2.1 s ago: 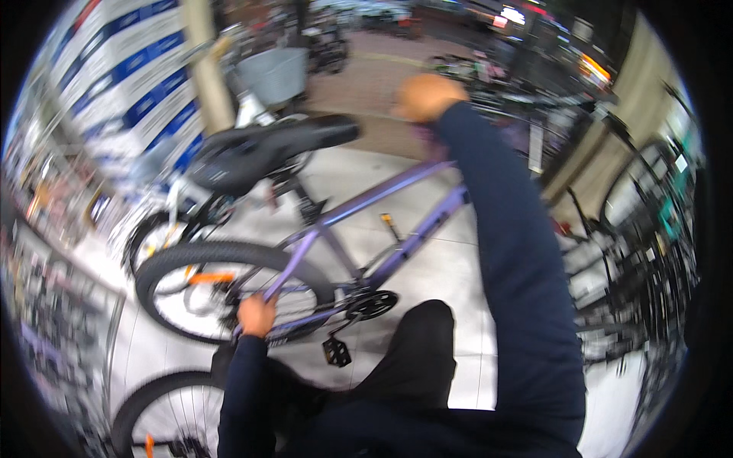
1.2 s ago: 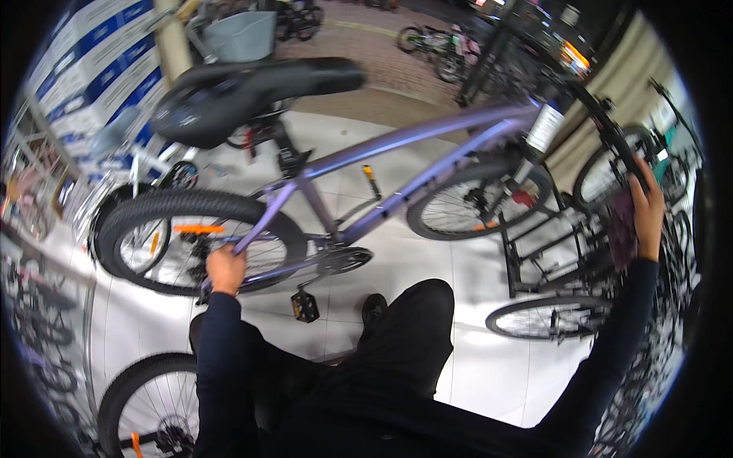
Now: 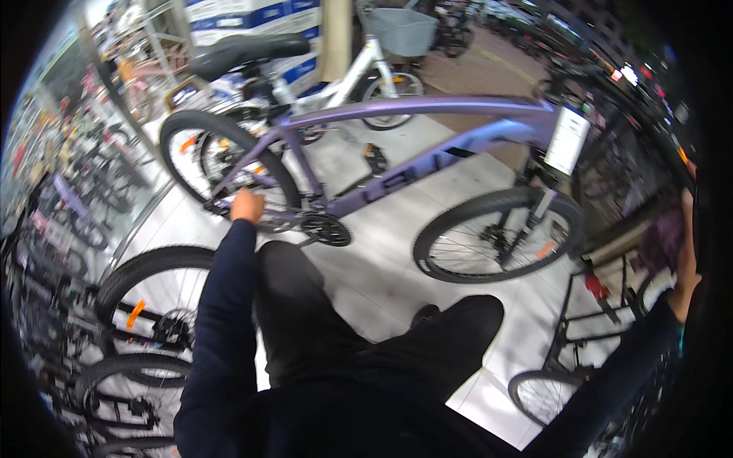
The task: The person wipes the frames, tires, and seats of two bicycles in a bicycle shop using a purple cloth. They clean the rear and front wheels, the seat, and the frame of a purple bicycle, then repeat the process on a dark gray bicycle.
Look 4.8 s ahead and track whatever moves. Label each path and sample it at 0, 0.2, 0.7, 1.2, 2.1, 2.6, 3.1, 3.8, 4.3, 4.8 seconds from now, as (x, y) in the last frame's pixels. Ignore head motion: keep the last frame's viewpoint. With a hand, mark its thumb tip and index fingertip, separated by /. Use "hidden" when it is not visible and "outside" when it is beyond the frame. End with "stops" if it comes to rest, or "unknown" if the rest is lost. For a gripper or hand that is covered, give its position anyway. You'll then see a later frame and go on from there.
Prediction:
purple mountain bicycle: (389, 181) (418, 180) (414, 172) (394, 163) stops
purple cloth: (656, 247) (655, 230) (655, 201) (620, 192) (459, 259) (483, 201) (433, 300) (454, 261) (488, 222) (453, 293)
left hand: (264, 197)/(252, 198) (315, 203)/(305, 204) (455, 223)/(445, 190) (461, 239)/(454, 218) (453, 201)/(481, 229) (457, 204)/(483, 233) (456, 204)/(483, 235) (456, 204)/(485, 236) (461, 219)/(478, 242) (467, 275)/(474, 278)

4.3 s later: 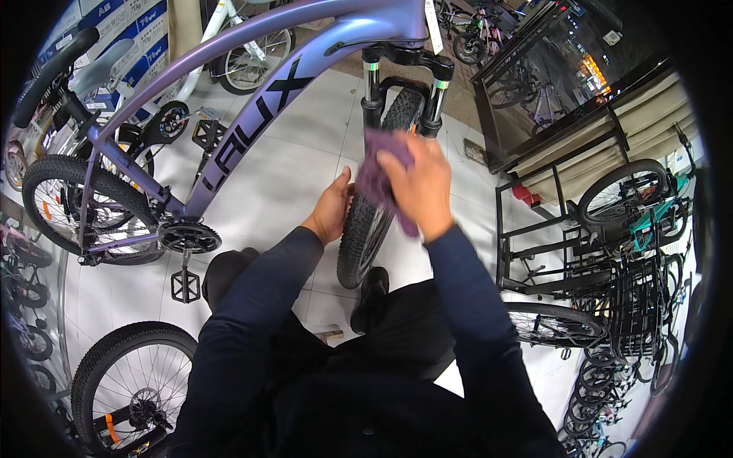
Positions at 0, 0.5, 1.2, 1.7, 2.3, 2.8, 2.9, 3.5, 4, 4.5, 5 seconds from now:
purple cloth: (384, 169) (367, 259) (424, 248) (390, 134) (401, 167) (380, 289) (372, 309) (355, 258) (382, 289) (391, 106) (391, 297)
left hand: (349, 170)/(377, 190) (376, 231)/(385, 232) (385, 199)/(401, 209) (381, 188)/(402, 195) (378, 203)/(392, 211) (382, 215)/(392, 222) (382, 217)/(392, 223) (384, 215)/(393, 224) (378, 250)/(386, 253) (374, 188)/(399, 201) (376, 186)/(397, 199)
right hand: (383, 165)/(395, 148) (357, 280)/(353, 267) (435, 234)/(430, 230) (387, 135)/(396, 133) (387, 131)/(403, 110) (374, 296)/(369, 289) (375, 304)/(372, 296) (371, 297)/(363, 288) (394, 279)/(397, 273) (398, 116)/(403, 104) (376, 307)/(377, 303)

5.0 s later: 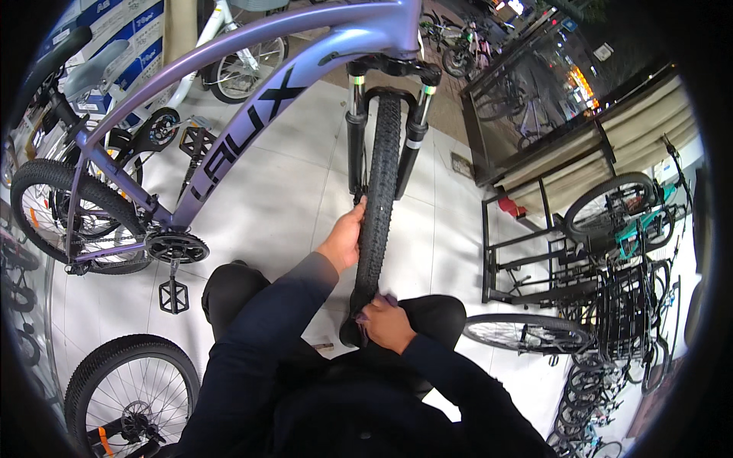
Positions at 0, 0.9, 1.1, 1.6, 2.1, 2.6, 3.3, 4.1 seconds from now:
purple cloth: (378, 307) (379, 330) (379, 276) (368, 171) (383, 301) (365, 198) (379, 299) (388, 166)
left hand: (363, 198)/(384, 211) (358, 202)/(374, 212) (350, 226)/(361, 232) (365, 245)/(376, 250) (368, 206)/(383, 214) (364, 208)/(381, 211) (365, 255)/(371, 257) (362, 204)/(388, 214)
right hand: (363, 317)/(364, 313) (370, 319)/(369, 311) (385, 288)/(387, 276) (371, 186)/(375, 176) (385, 301)/(390, 294) (370, 217)/(373, 214) (389, 295)/(396, 293) (379, 208)/(376, 199)

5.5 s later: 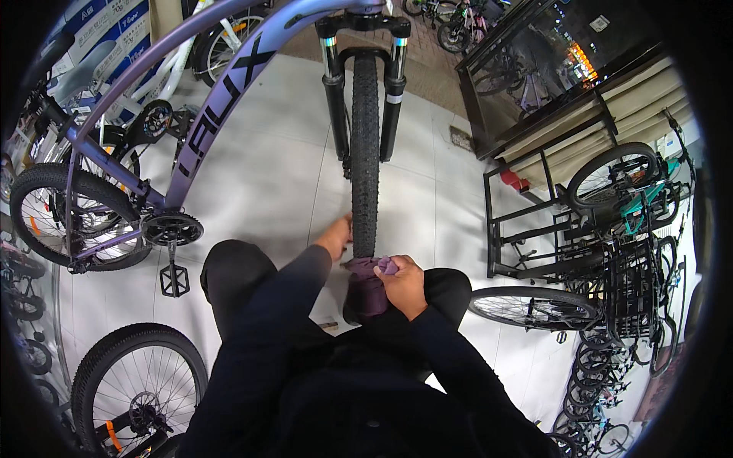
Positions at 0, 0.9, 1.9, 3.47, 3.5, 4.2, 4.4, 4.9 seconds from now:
purple mountain bicycle: (215, 112) (214, 115) (219, 106) (223, 100) (224, 104) (240, 72) (253, 60) (254, 48)
purple cloth: (369, 284) (358, 136) (364, 229) (389, 195) (381, 204) (350, 251) (352, 235) (376, 113)
left hand: (355, 209)/(365, 218) (350, 176)/(374, 185) (344, 163)/(342, 158) (369, 159)/(352, 135) (367, 159)/(351, 134) (333, 154)/(331, 140) (341, 157)/(330, 144) (350, 165)/(329, 154)
right hand: (377, 271)/(383, 266) (365, 153)/(357, 139) (373, 235)/(378, 225) (392, 187)/(387, 187) (382, 197)/(378, 198) (349, 247)/(348, 256) (354, 229)/(354, 236) (368, 124)/(369, 125)

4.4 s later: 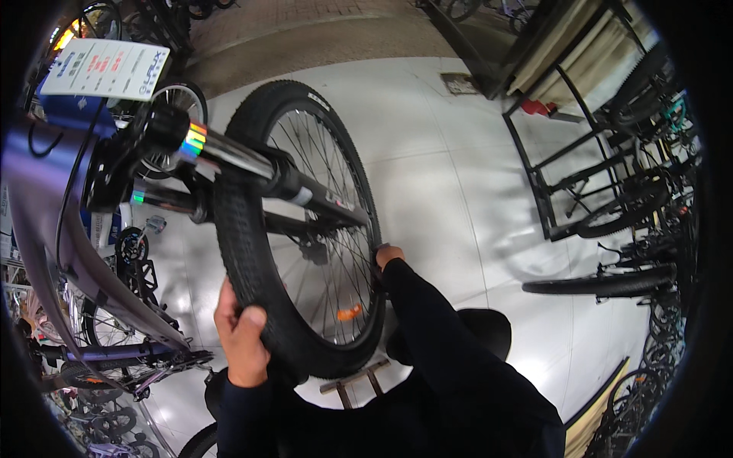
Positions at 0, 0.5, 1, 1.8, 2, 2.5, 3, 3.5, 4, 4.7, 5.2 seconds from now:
purple mountain bicycle: (97, 286) (86, 282) (115, 284) (141, 291) (134, 292) (133, 298) (158, 274) (165, 259) (162, 287) (133, 304) (75, 368)
purple cloth: (377, 254) (333, 119) (297, 127) (394, 234) (378, 232) (353, 264) (369, 292) (371, 286) (257, 320) (48, 373) (47, 345)
left hand: (254, 306)/(251, 264) (264, 321)/(256, 277) (274, 281)/(269, 246) (285, 264)/(298, 242) (278, 267)/(292, 250) (268, 266)/(288, 251) (283, 228)/(311, 221) (305, 243)/(319, 222) (290, 338)/(228, 274) (56, 377)/(44, 372) (46, 344)/(47, 338)
right hand: (376, 248)/(380, 254) (330, 138)/(331, 138) (315, 149)/(302, 139) (389, 227)/(393, 227) (375, 219)/(379, 221) (358, 271)/(359, 268) (354, 277)/(361, 282) (354, 267)/(359, 274) (259, 340)/(252, 311) unknown

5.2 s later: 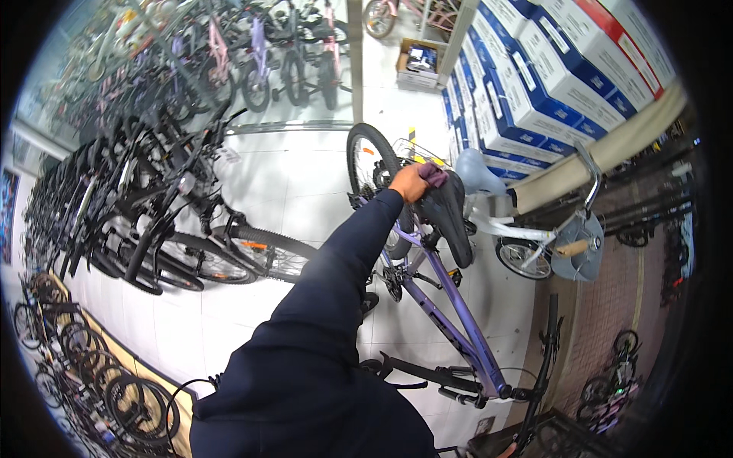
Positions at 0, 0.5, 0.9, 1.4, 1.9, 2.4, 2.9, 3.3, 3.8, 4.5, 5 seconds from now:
purple mountain bicycle: (438, 315) (448, 331) (463, 349) (463, 354) (489, 374) (488, 370) (492, 371) (497, 374) (501, 373) stops
purple cloth: (433, 174) (420, 226) (436, 271) (444, 281) (468, 285) (483, 282) (477, 272) (466, 263) (477, 290) (464, 354) (405, 316)
left hand: (436, 181)/(438, 175) (421, 234)/(424, 223) (442, 278)/(443, 271) (439, 292)/(447, 281) (465, 292)/(471, 286) (478, 289)/(486, 284) (472, 280)/(479, 270) (467, 273)/(467, 263) (487, 302)/(479, 289) (443, 324)/(435, 328) (311, 304)/(310, 307)
right hand: (514, 443)/outside outside outside outside outside outside outside outside (535, 451)/outside (478, 373)/(473, 365) (431, 311)/(420, 302)

